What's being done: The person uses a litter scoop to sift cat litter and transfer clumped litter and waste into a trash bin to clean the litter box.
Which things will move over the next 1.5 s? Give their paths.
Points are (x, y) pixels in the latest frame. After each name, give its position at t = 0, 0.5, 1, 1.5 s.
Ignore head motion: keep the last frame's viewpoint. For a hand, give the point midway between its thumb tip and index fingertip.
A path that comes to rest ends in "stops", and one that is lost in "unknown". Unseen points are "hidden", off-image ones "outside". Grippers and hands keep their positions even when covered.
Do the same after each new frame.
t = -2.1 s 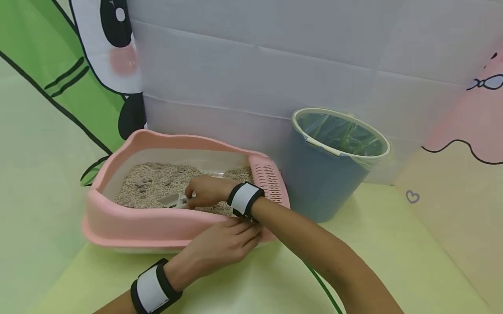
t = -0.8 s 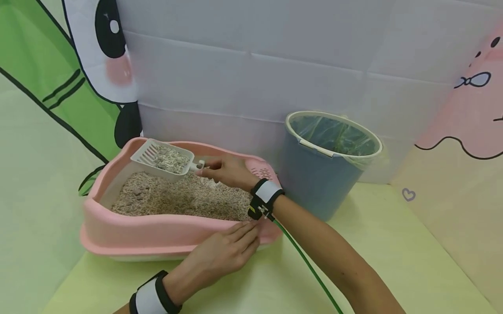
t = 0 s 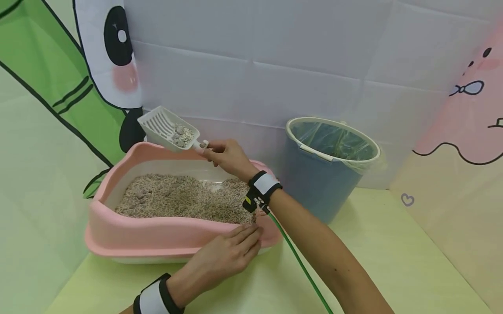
white slotted litter scoop: (173, 131) (219, 177) (237, 181) (228, 142)
right hand: (193, 155) (237, 183) (258, 184) (253, 154)

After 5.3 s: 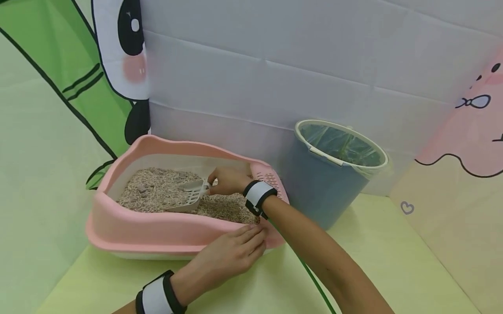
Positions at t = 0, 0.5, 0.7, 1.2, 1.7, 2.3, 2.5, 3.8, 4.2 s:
white slotted litter scoop: (191, 194) (165, 191) (156, 189) (158, 174) (202, 127) (209, 125) (222, 164) (356, 144) (357, 148)
right hand: (201, 191) (178, 190) (168, 190) (178, 178) (217, 147) (226, 145) (239, 170) (371, 149) (378, 152)

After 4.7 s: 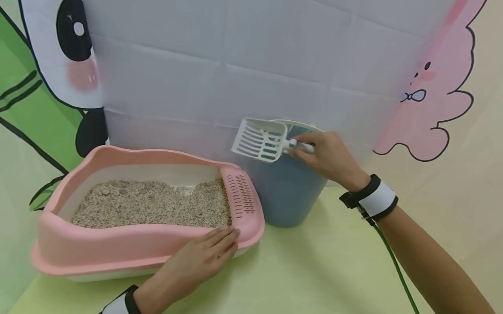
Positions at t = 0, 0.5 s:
white slotted litter scoop: (264, 140) (217, 190)
right hand: (282, 151) (231, 182)

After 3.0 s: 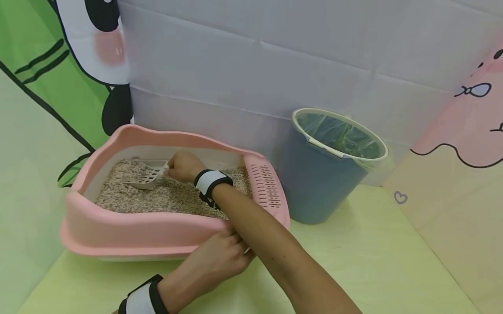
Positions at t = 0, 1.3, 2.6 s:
white slotted litter scoop: (150, 175) (189, 103) (221, 166)
right hand: (163, 175) (206, 129) (242, 170)

